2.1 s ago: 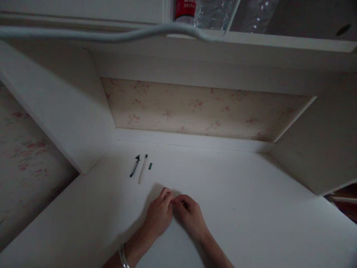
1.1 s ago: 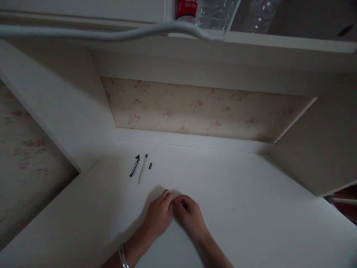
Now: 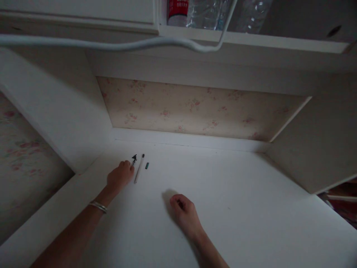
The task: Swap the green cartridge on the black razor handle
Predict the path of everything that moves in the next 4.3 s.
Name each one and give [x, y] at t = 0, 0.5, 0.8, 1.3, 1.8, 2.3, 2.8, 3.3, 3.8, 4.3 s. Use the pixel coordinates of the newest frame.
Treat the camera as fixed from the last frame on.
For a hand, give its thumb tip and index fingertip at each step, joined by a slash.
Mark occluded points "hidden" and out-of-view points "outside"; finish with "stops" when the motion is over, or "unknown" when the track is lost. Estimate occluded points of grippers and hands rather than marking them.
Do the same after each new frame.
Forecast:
black razor handle: [132, 164] [129, 163] [161, 178] [185, 196] [181, 208] [175, 214] [175, 214] [184, 194] [179, 180] [177, 179]
green razor cartridge: [134, 156] [134, 152] [168, 163] [191, 180] [179, 186] [171, 190] [170, 188] [165, 187] [169, 194] [168, 193]
left hand: [133, 167]/[130, 167] [129, 166]/[128, 170] [159, 182]/[160, 188] [184, 204]/[184, 207] [169, 190]/[177, 188] [168, 192]/[177, 191] [165, 190]/[173, 188] [169, 190]/[167, 183] [175, 202]/[171, 189] [174, 201]/[171, 189]
right hand: [172, 199]/[170, 203] [174, 197]/[171, 201] [181, 191]/[176, 191] [190, 187]/[182, 188] [184, 193]/[176, 202] [176, 198]/[172, 217] [177, 198]/[172, 212] [182, 187]/[182, 183] [180, 180]/[180, 180] [177, 178]/[179, 180]

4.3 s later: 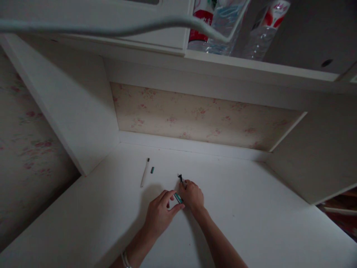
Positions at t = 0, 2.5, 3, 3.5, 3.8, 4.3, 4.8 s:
white toothbrush: [145, 173] [145, 173] [147, 172] [162, 169] [184, 190] [181, 200] [178, 200]
green razor cartridge: [178, 198] [172, 191] [172, 192] [171, 188] [172, 186] stops
left hand: [182, 206]/[179, 194] [164, 195]/[168, 188] [165, 195]/[168, 189] [165, 193]/[169, 187] [169, 189]/[169, 185] [172, 190]/[172, 187] [170, 190]/[172, 185]
right hand: [182, 184]/[183, 185] [153, 186]/[151, 183] [143, 185]/[144, 182] [163, 182]/[163, 174] [182, 201]/[180, 195] [181, 208]/[178, 211] [181, 208]/[175, 208]

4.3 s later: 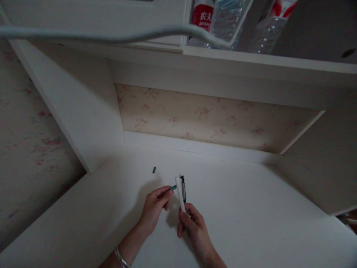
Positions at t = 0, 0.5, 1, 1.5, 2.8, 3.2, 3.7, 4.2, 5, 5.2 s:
white toothbrush: [182, 202] [179, 202] [176, 204] [182, 202] [176, 207] [178, 205] [178, 206] [182, 202] stops

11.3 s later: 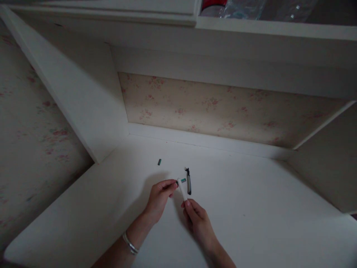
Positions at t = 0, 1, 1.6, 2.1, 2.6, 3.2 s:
white toothbrush: [185, 197] [201, 187] [230, 186] [232, 185] [232, 182] [235, 194]
green razor cartridge: [182, 181] [180, 180] [182, 182] [183, 182] [184, 184] [188, 193]
left hand: [177, 184]/[179, 183] [177, 183]/[178, 181] [179, 185]/[179, 182] [178, 185]/[179, 182] [180, 187]/[181, 185] [185, 193]/[186, 191]
right hand: [187, 201]/[183, 210] [203, 192]/[197, 191] [234, 190]/[232, 189] [234, 190]/[232, 190] [226, 186]/[225, 180] [195, 197]/[191, 193]

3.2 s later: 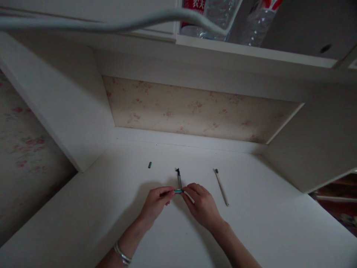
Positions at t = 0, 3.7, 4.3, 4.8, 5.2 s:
green razor cartridge: [178, 191] [236, 186] stops
right hand: [185, 194]/[182, 191] [240, 189]/[240, 190] [240, 189]/[240, 191] [238, 189]/[239, 190] [236, 189]/[237, 190]

